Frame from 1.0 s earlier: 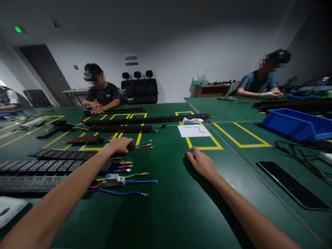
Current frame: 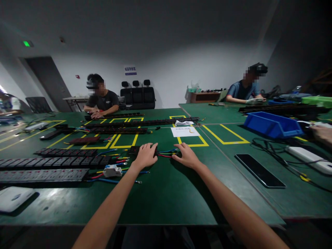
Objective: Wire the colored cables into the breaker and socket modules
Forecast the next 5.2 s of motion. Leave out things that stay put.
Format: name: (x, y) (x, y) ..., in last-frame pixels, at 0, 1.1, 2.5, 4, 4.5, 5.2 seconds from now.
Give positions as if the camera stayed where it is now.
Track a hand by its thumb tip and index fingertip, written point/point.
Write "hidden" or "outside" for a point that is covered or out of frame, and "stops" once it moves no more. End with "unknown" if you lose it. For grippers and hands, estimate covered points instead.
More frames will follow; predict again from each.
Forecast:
right hand: (173, 156)/(173, 146) (175, 158)/(174, 151) (179, 159)/(176, 152) (178, 155)/(177, 150) (178, 155)/(178, 156) (178, 154)/(179, 157)

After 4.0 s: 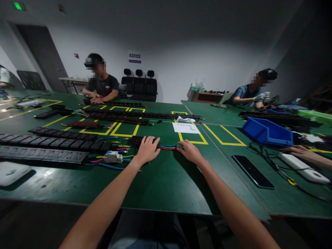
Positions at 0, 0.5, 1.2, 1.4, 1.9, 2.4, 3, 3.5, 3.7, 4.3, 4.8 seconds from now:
left hand: (159, 148)/(160, 139) (159, 149)/(159, 138) (159, 148)/(160, 138) (159, 148)/(159, 138) (159, 148)/(159, 138) (159, 149)/(159, 139) (159, 148)/(161, 148) (159, 148)/(161, 146) (159, 148)/(161, 147) (161, 148)/(163, 148) (160, 149)/(163, 150)
right hand: (178, 148)/(177, 144) (178, 148)/(178, 149) (178, 148)/(178, 150) (178, 148)/(177, 149) (177, 151)/(178, 152) (174, 153)/(176, 151) (172, 149)/(172, 150) (174, 147)/(173, 148) (172, 150)/(173, 149) (169, 149)/(172, 149) (169, 150)/(172, 152)

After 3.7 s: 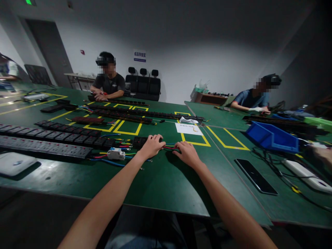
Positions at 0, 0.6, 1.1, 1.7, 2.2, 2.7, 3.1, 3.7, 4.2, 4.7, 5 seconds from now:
left hand: (162, 147)/(163, 146) (163, 148)/(165, 147) (163, 149)/(165, 149) (163, 149)/(166, 148) (164, 145)/(166, 142) (164, 143)/(166, 141) (165, 144)/(166, 139) (168, 144)/(171, 139) (165, 143)/(170, 142) (166, 146)/(170, 144) (166, 147)/(171, 146)
right hand: (174, 150)/(176, 149) (172, 149)/(174, 149) (172, 150)/(174, 152) (174, 152)/(175, 152) (191, 138)/(191, 141) (177, 149)/(176, 144) (173, 144)/(172, 144) (179, 142)/(178, 144) (177, 141)/(174, 143) (176, 143)/(174, 147) (175, 144)/(175, 149)

